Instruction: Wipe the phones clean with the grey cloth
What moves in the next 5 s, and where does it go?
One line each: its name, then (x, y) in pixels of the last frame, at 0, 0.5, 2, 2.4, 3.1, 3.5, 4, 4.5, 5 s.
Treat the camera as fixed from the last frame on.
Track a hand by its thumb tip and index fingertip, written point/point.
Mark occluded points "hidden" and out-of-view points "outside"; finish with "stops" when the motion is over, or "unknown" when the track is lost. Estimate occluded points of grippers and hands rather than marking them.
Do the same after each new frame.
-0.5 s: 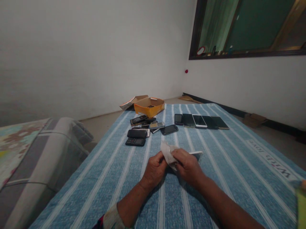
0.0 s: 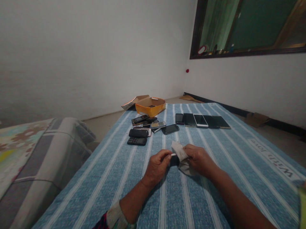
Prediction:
white smartphone: (177, 159) (177, 159) (184, 158) (181, 159) (184, 158) (185, 158) (184, 156) (171, 157) (168, 155)
grey cloth: (182, 157) hidden hidden (187, 154) (193, 153) (197, 154) (192, 147) (173, 147) (174, 142)
left hand: (170, 156)/(173, 156) (170, 156)/(173, 156) (174, 159)/(177, 163) (173, 158)/(176, 163) (173, 158)/(176, 162) (173, 158)/(176, 163) (172, 155)/(175, 156) (172, 156)/(174, 159) (170, 155)/(172, 156)

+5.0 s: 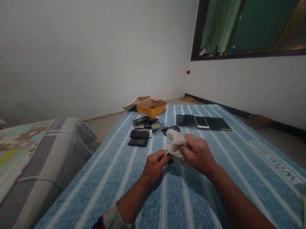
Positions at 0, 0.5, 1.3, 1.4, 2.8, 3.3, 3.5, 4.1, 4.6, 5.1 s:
grey cloth: (175, 144) (177, 144) (175, 145) (172, 145) (169, 144) (167, 142) (166, 144) (168, 143) (172, 139) (162, 140)
left hand: (171, 156)/(173, 158) (170, 155)/(172, 157) (169, 153)/(172, 151) (168, 152)/(170, 150) (167, 152)/(170, 149) (165, 151)/(168, 147) (165, 152)/(168, 148) (164, 149)/(167, 150) stops
right hand: (183, 145)/(180, 150) (183, 143)/(179, 146) (181, 143)/(175, 146) (177, 144)/(173, 147) (172, 145)/(167, 145) (172, 148)/(164, 148) (173, 148)/(166, 152) (173, 149)/(166, 152) (180, 145)/(171, 148) (175, 150)/(163, 148)

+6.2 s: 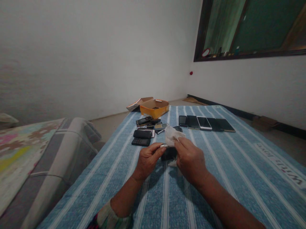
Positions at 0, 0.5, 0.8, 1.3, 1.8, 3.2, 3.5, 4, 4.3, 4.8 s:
grey cloth: (173, 137) (176, 135) (172, 136) (171, 135) (171, 137) (165, 140) (166, 140) (167, 139) (175, 137) (173, 137)
left hand: (165, 148)/(168, 147) (165, 147)/(167, 146) (165, 147)/(167, 146) (163, 145)/(164, 140) (163, 145)/(164, 140) (164, 148)/(168, 148) (164, 147)/(168, 146) (166, 148)/(169, 144) stops
right hand: (178, 146)/(171, 145) (181, 145)/(173, 143) (175, 147)/(168, 143) (176, 146)/(169, 140) (175, 147)/(170, 138) (171, 153)/(161, 143) (172, 152)/(160, 143) (172, 150)/(163, 145) (181, 144)/(172, 143) (176, 149)/(167, 144)

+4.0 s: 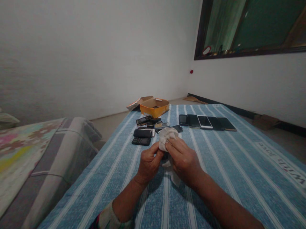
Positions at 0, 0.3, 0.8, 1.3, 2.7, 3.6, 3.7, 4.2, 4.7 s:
white smartphone: (165, 155) (169, 150) (168, 152) (169, 151) (174, 151) (169, 155) (168, 155) (170, 151) (163, 157)
grey cloth: (167, 139) (175, 137) (173, 137) (174, 136) (181, 111) (169, 143) (169, 142) (181, 140) (167, 140)
left hand: (166, 147)/(169, 144) (163, 146)/(166, 142) (164, 147)/(167, 143) (164, 147)/(168, 143) (168, 152)/(172, 149) (166, 150)/(173, 146) (166, 150)/(172, 145) (166, 149)/(171, 146) (164, 148)/(169, 144)
right hand: (172, 149)/(163, 144) (182, 144)/(172, 142) (176, 148)/(167, 143) (181, 147)/(170, 143) (190, 126)/(179, 113) (175, 148)/(169, 148) (177, 148)/(169, 144) (187, 144)/(181, 149) (168, 154)/(162, 147)

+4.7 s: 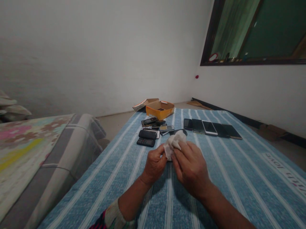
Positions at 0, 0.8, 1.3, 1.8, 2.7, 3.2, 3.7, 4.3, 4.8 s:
white smartphone: (169, 158) (172, 158) (172, 155) (174, 154) (172, 153) (175, 152) (175, 152) (172, 152) (189, 149)
grey cloth: (175, 142) (174, 144) (177, 144) (180, 144) (177, 144) (182, 143) (182, 146) (177, 153) (172, 155)
left hand: (171, 150)/(176, 146) (173, 151)/(178, 147) (173, 150)/(177, 146) (173, 150)/(177, 146) (173, 149)/(177, 145) (173, 148)/(175, 145) (172, 149)/(176, 145) (171, 152)/(175, 148) (172, 162)/(174, 165)
right hand: (176, 156)/(170, 148) (176, 154)/(169, 148) (180, 152)/(173, 145) (183, 149)/(175, 144) (179, 151)/(172, 145) (185, 147)/(176, 142) (188, 148)/(178, 146) (181, 151)/(174, 150) (172, 154)/(169, 152)

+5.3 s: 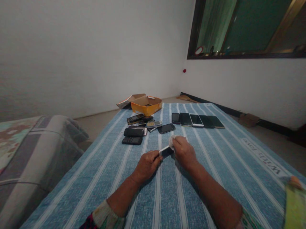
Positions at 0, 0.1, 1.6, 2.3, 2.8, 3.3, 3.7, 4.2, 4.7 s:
white smartphone: (168, 151) (170, 150) hidden (168, 146) (167, 148) (168, 147) (170, 145) (169, 146) (168, 147)
grey cloth: (173, 141) (176, 141) (164, 146) (161, 147) (170, 141) (168, 143) (160, 147) (162, 143) (173, 138)
right hand: (174, 144)/(170, 143) (176, 143)/(172, 141) (165, 154)/(160, 147) (161, 156)/(155, 151) (170, 149)/(166, 149) (169, 150)/(165, 150) (163, 154)/(159, 153) (162, 154)/(159, 151) (172, 145)/(169, 144)

